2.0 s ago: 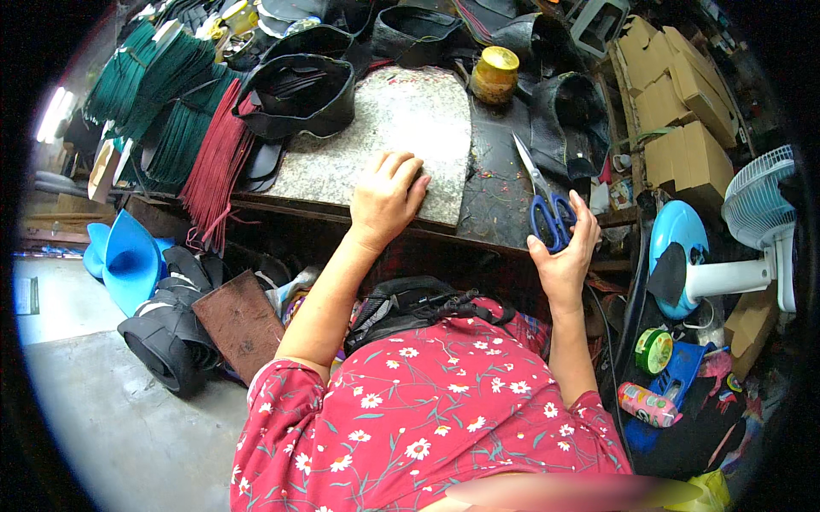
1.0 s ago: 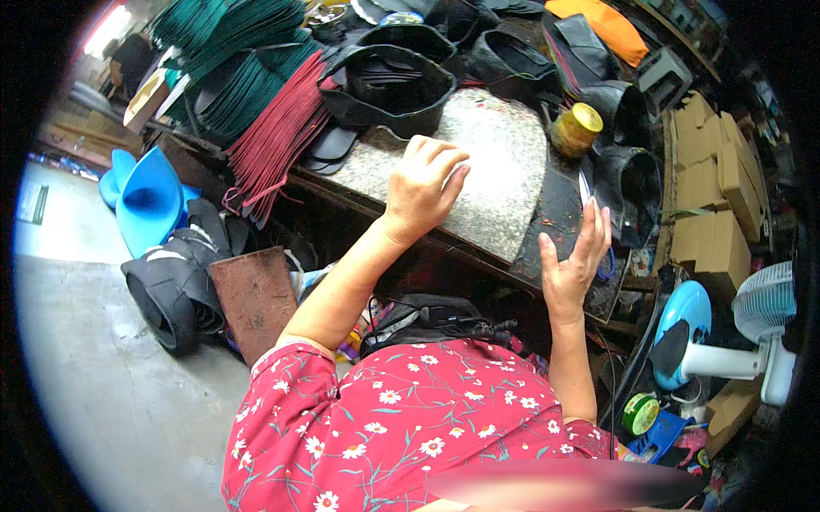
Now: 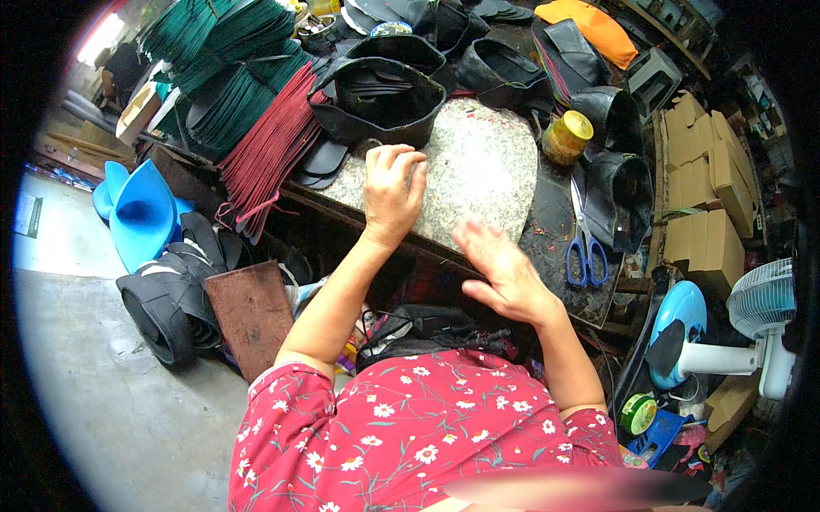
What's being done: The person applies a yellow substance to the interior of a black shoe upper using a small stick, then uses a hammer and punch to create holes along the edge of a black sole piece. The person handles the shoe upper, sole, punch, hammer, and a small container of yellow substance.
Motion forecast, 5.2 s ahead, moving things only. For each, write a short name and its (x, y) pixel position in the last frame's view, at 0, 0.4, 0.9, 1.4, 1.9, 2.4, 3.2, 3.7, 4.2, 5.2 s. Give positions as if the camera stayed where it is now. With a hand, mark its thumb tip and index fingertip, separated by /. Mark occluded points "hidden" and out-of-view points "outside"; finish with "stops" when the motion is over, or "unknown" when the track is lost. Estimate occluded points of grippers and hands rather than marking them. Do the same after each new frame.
reddish-brown rectangular board: (251, 319) (251, 319) (251, 319) (251, 319) (261, 324) (266, 322) (254, 328) (428, 244) (465, 224) (463, 203)
dark metal hole punch: hidden hidden hidden hidden hidden hidden (545, 160) (628, 270) (569, 262) (513, 222)
left hand: (425, 166)/(423, 158) (426, 169)/(425, 164) (419, 168)/(419, 163) (349, 225)/(348, 218) (235, 289)/(219, 301) (226, 305)/(221, 315) (216, 305)/(209, 319) (475, 202)/(423, 183) (534, 178)/(502, 161) (490, 242)/(500, 210)
right hand: (467, 288)/(461, 229) (497, 260)/(491, 223) (533, 263)/(559, 230) (526, 240)/(534, 209) (510, 106)/(512, 99) (517, 104)/(512, 97) (561, 150)/(573, 141) (677, 266)/(700, 269) (592, 245)/(613, 238) (511, 215)/(526, 184)

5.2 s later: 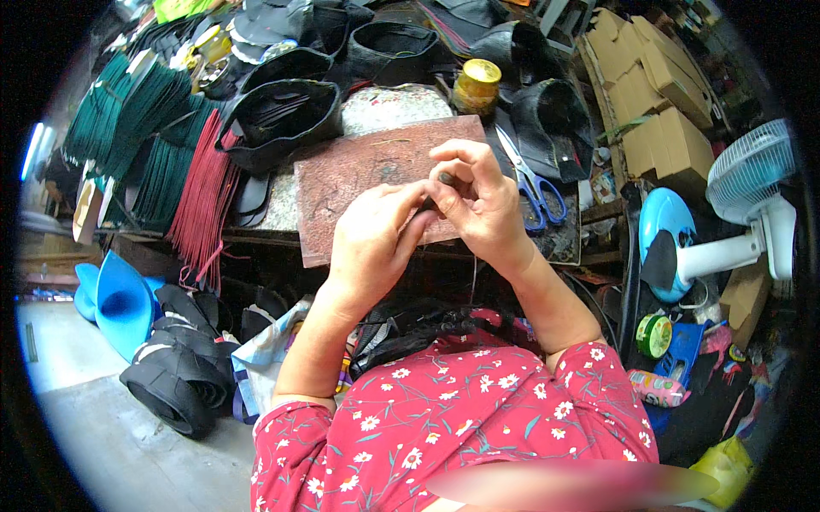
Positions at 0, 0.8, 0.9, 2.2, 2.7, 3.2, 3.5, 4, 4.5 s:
dark metal hole punch: (436, 189) (393, 182) (393, 182) (396, 182) (319, 214) (306, 253) (239, 276) (241, 247) (295, 212)
claw hammer with wooden handle: hidden hidden hidden (440, 33) (428, 113) (454, 137) stops
left hand: (423, 218)/(420, 183) (399, 189)/(393, 181) (400, 189)/(394, 182) (400, 185)/(393, 178) (324, 214)/(321, 204) (303, 251)/(304, 241) (232, 272)/(232, 263) (233, 245)/(236, 235) (294, 212)/(295, 203)
right hand: (429, 184)/(432, 148) (465, 75)/(444, 65) (465, 75)/(443, 64) outside (444, 103)/(410, 73) (395, 189)/(366, 139) (326, 256)/(299, 215) (338, 266)/(299, 227) (306, 81)/(267, 37)

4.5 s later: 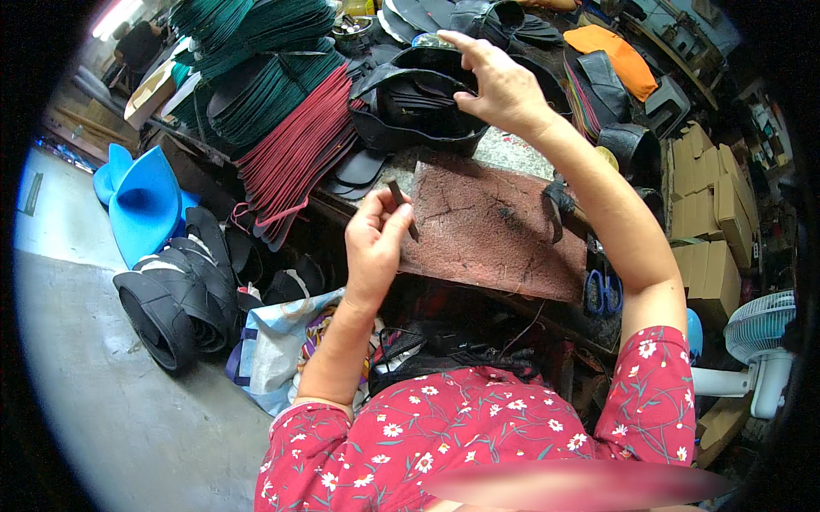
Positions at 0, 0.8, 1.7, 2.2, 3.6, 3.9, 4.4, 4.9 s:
dark metal hole punch: (404, 210) (422, 233) (406, 224) (403, 223) (425, 225) (404, 228) (353, 228) (345, 226)
black sole piece with red underside: hidden hidden hidden hidden hidden hidden (283, 126) (336, 77)
black shoe upper: (420, 108) (420, 108) (434, 107) (460, 104) (485, 87) (476, 117) stops
black shoe upper: (429, 59) (429, 59) (469, 53) (499, 53) hidden hidden hidden hidden
black shoe upper: (487, 22) (487, 22) (472, 10) (486, 14) (463, 19) (452, 22) (452, 22) hidden
left hand: (404, 209)/(406, 200) (426, 235)/(424, 226) (413, 228)/(412, 219) (408, 229)/(408, 220) (428, 233)/(425, 225) (409, 236)/(404, 228) (363, 232)/(360, 226) (356, 230)/(355, 221)
right hand: (463, 91)/(451, 30) (500, 48)/(527, 33) (500, 24)/outside (534, 13)/outside (497, 22)/outside (412, 43)/(383, 13) (314, 104)/(279, 93) (402, 62)/(356, 32)

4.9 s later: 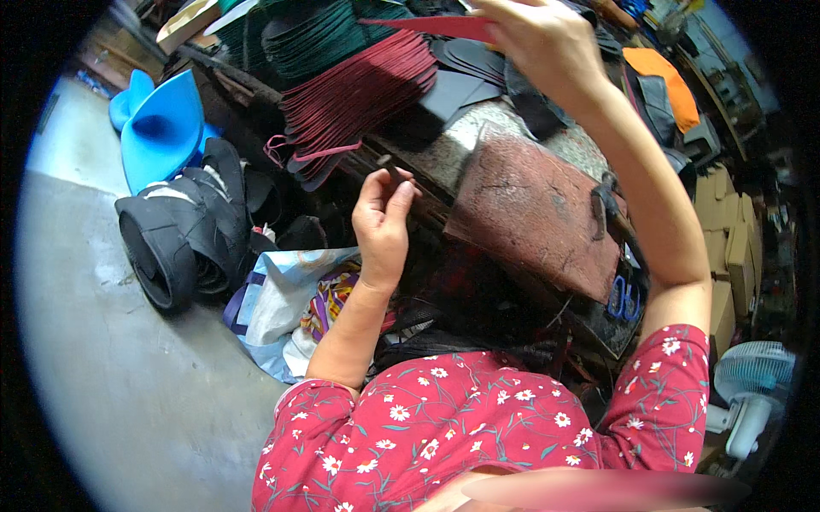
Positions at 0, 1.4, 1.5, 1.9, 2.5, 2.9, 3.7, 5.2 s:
dark metal hole punch: (398, 178) (463, 128) (466, 129) (473, 133) (493, 141) (510, 118) (511, 135) (517, 134)
claw hammer with wooden handle: (615, 220) (628, 226) (630, 221) (622, 215) (613, 221) (601, 220) (602, 209) (602, 207)
black sole piece with red underside: (436, 26) (553, 170) (548, 182) (544, 193) (540, 207) (542, 197) (544, 203) (546, 205)
left hand: (409, 184)/(409, 175) (471, 131)/(466, 127) (473, 132)/(467, 127) (480, 138)/(474, 134) (494, 149)/(483, 136) (522, 125)/(515, 117) (520, 135)/(517, 129) (526, 142)/(521, 133)
right hand: (499, 33)/outside (619, 223)/(613, 214) (623, 223)/(616, 215) (617, 218)/(607, 212) (608, 241)/(614, 224) (599, 239)/(608, 223) (603, 232)/(612, 217) (607, 225)/(615, 208)

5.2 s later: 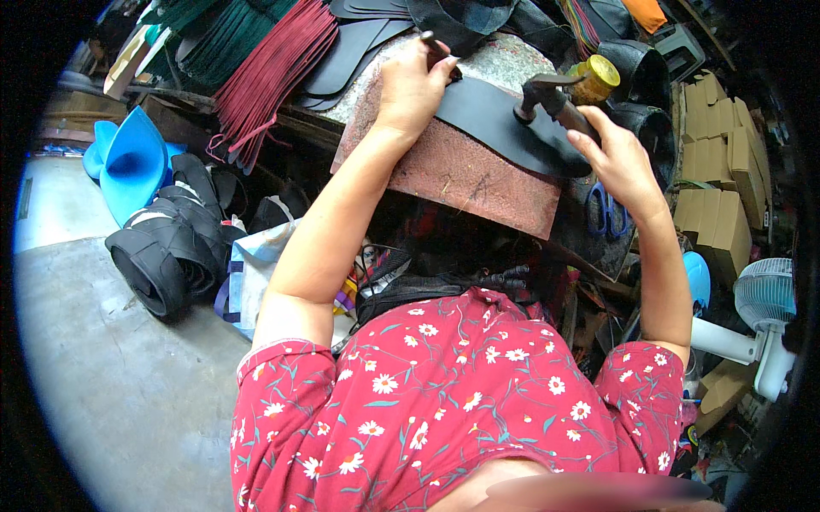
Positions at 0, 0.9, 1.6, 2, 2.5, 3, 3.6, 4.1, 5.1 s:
dark metal hole punch: (442, 55) (447, 57) (454, 57) (488, 63) (485, 62) (482, 65) (494, 71) (467, 50) (443, 52)
claw hammer with wooden handle: (562, 110) (553, 93) (572, 85) (571, 81) (670, 72) (653, 78) (682, 85) (572, 112) (573, 87)
left hand: (454, 61)/(447, 53) (458, 57)/(454, 56) (464, 57)/(460, 56) (489, 67)/(478, 56) (494, 72)/(484, 60) (493, 70)/(485, 60) (503, 76)/(497, 65) (480, 53)/(477, 52) (454, 52)/(448, 50)
right hand: (571, 129)/(580, 109) (557, 111)/(565, 85) (575, 110)/(583, 85) (571, 108)/(579, 77) (636, 97)/(645, 55) (640, 105)/(650, 65) (659, 108)/(667, 67) (577, 132)/(584, 110) (573, 108)/(582, 82)

